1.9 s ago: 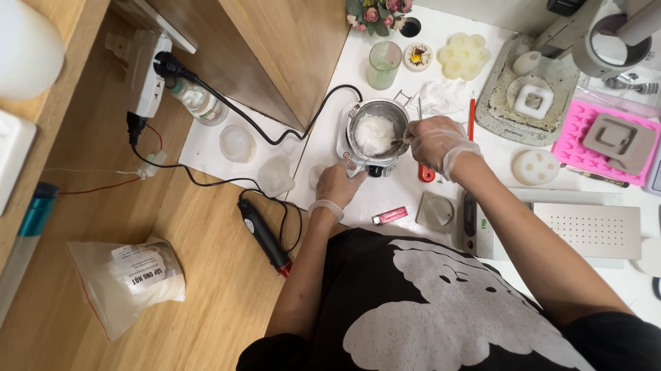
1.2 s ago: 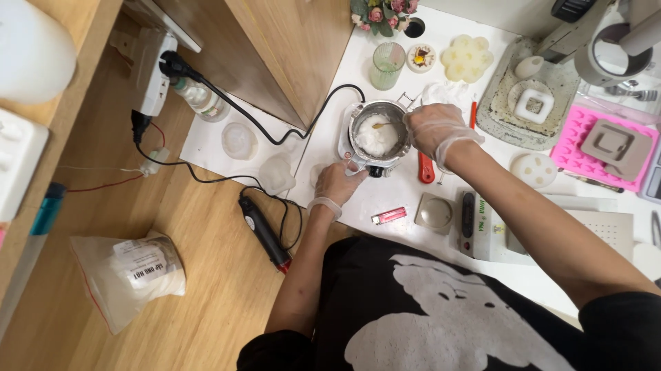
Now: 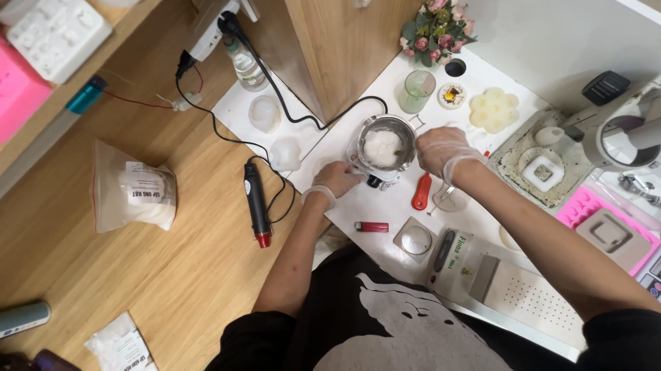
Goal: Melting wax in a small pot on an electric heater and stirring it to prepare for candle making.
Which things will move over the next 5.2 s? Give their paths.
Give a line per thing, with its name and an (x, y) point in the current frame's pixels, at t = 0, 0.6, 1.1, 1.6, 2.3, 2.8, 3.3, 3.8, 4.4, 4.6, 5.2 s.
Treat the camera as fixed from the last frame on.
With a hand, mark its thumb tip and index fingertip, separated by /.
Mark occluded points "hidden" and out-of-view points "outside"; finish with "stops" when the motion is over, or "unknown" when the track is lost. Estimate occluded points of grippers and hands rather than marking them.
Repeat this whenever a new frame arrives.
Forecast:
small gold stirring spoon: (415, 150) (410, 131) (386, 132) (406, 140) (404, 148) (402, 130) (387, 128) (405, 142) (409, 141) (403, 149) (408, 138)
right hand: (431, 155)/(430, 156) (425, 139)/(424, 141) (399, 143)/(401, 144) (424, 145)/(428, 147) (421, 150)/(424, 151) (415, 136)/(420, 139) (398, 137)/(401, 139) (419, 151)/(424, 150) (420, 148)/(424, 150) (413, 156)/(417, 159) (417, 148)/(422, 150)

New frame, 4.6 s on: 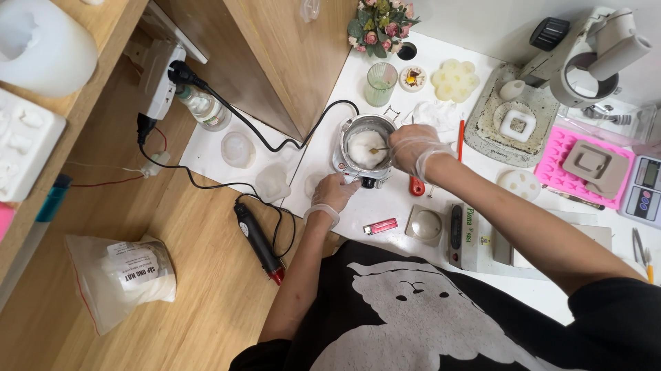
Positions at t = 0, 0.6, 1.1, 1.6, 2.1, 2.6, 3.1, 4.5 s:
small gold stirring spoon: (389, 148) (391, 137) (375, 131) (382, 149) (391, 146) (377, 132) (373, 141) (372, 136)
right hand: (401, 153)/(406, 154) (403, 144)/(408, 144) (383, 142)/(389, 141) (396, 153)/(394, 155) (404, 147)/(409, 148) (390, 138)/(394, 137) (387, 150)/(392, 149) (386, 144)/(386, 143)

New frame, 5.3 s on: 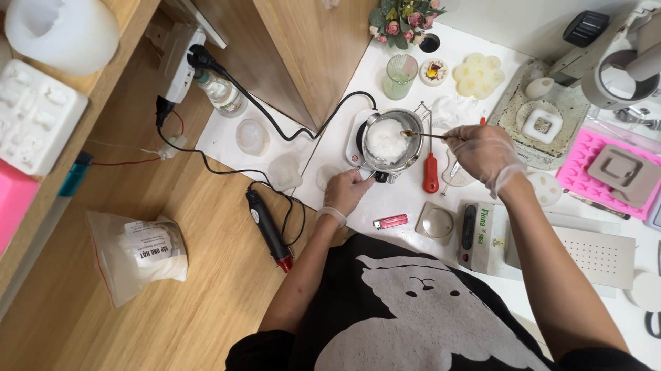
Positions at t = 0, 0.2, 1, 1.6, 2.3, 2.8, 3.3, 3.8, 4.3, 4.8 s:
small steel melting pot with wire handle: (391, 140) (391, 135) (395, 127) (390, 129) (384, 136) (384, 135) (384, 135) (384, 135) (384, 135) (387, 141)
small gold stirring spoon: (432, 136) (434, 138) (416, 136) (429, 129) (398, 128) (407, 136) (404, 143) (389, 145) (393, 126) (401, 144)
left hand: (373, 181)/(358, 191) (372, 176)/(358, 187) (377, 174)/(361, 188) (375, 177)/(360, 191) (376, 174)/(363, 186) (359, 191)/(347, 184) (387, 174)/(386, 175) (377, 175)/(380, 176) (355, 189)/(338, 177) (362, 186)/(352, 163)
right hand: (449, 142)/(448, 141) (456, 145)/(453, 141) (434, 144)/(435, 144) (447, 136)/(445, 140) (407, 149)/(408, 135) (426, 144)/(428, 125) (430, 153)/(429, 141) (412, 144)/(410, 141) (398, 124)/(393, 123) (406, 137)/(400, 138)

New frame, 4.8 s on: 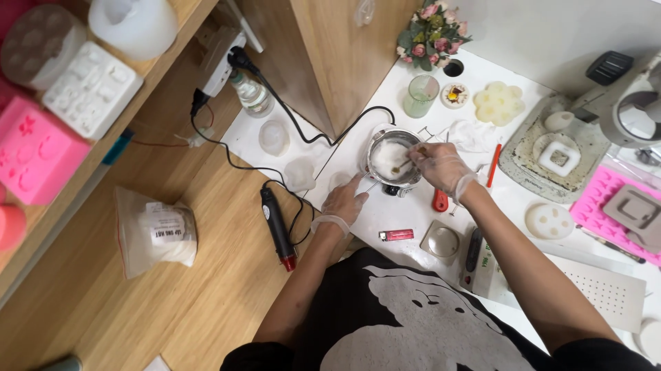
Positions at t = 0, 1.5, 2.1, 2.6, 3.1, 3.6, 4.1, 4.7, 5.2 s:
small gold stirring spoon: (409, 160) (403, 138) (397, 138) (399, 140) (396, 145) (400, 148) (399, 149) (405, 141) (409, 146)
right hand: (414, 154)/(409, 154) (403, 138)/(401, 137) (398, 139)/(395, 137) (398, 138)/(397, 139) (398, 140)/(398, 139) (398, 144)/(395, 148) (396, 144)/(394, 144) (402, 140)/(401, 140) (408, 146)/(408, 146)

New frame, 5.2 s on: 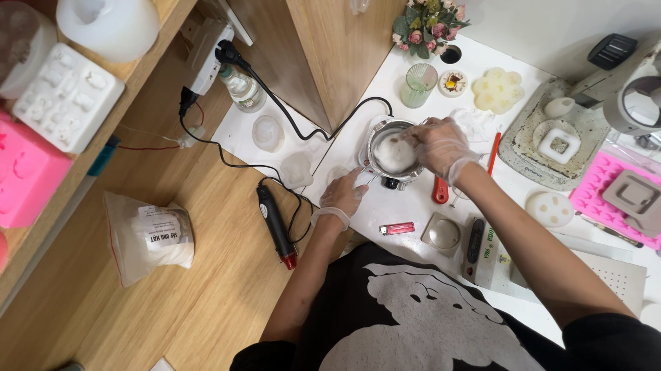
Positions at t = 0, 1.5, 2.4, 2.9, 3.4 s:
small gold stirring spoon: (409, 138) (415, 157) (409, 150) (409, 156) (411, 156)
right hand: (408, 138)/(407, 138) (420, 170)/(410, 164) (414, 156)/(408, 152) (411, 161)/(408, 158) (412, 163)/(405, 160)

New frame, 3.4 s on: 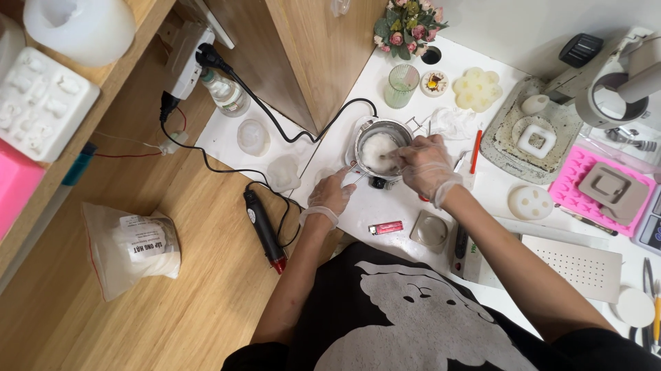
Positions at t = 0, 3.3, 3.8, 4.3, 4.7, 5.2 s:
small steel melting pot with wire handle: (383, 149) (405, 173) (405, 173) (405, 173) (405, 173) (412, 173)
small gold stirring spoon: (397, 155) (433, 147) (433, 184) (441, 189) (439, 196) (437, 190)
right hand: (398, 162)/(390, 159) (443, 150)/(437, 142) (444, 182)/(443, 172) (441, 191)/(442, 185) (451, 195)/(448, 191) (448, 191)/(443, 186)

